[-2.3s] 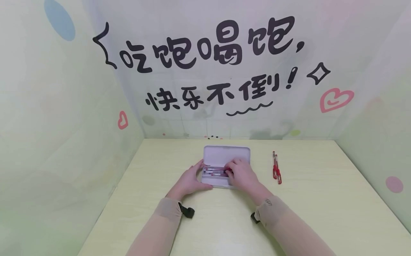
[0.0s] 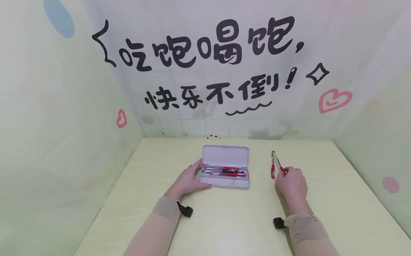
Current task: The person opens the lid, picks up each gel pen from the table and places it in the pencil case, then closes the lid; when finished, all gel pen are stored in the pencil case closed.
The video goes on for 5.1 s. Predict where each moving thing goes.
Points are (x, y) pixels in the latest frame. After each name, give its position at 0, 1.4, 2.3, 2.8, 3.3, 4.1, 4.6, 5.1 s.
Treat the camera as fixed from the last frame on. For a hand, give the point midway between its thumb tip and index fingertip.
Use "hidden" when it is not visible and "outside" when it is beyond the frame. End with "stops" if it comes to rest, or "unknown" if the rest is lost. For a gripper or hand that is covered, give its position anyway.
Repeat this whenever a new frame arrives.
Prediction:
red gel pen: (281, 166) (221, 172) stops
red gel pen: (273, 164) (273, 164) (273, 164) (273, 164) (273, 164) (273, 164) (259, 153) (231, 160)
right hand: (286, 174) (228, 175) (231, 171) (262, 158) (276, 166) (278, 172) (266, 160) (241, 164)

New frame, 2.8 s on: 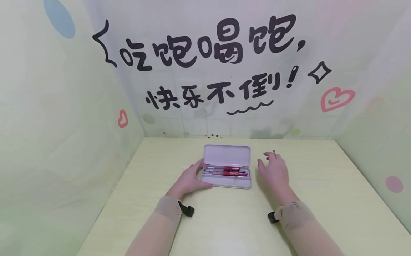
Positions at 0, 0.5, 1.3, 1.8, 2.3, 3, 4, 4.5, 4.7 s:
red gel pen: (274, 164) (274, 164) (275, 163) (260, 152) (233, 160) (223, 168) stops
right hand: (264, 157) (277, 165) (279, 171) (267, 159) (242, 164) (230, 171) (247, 142) (245, 146) (245, 149)

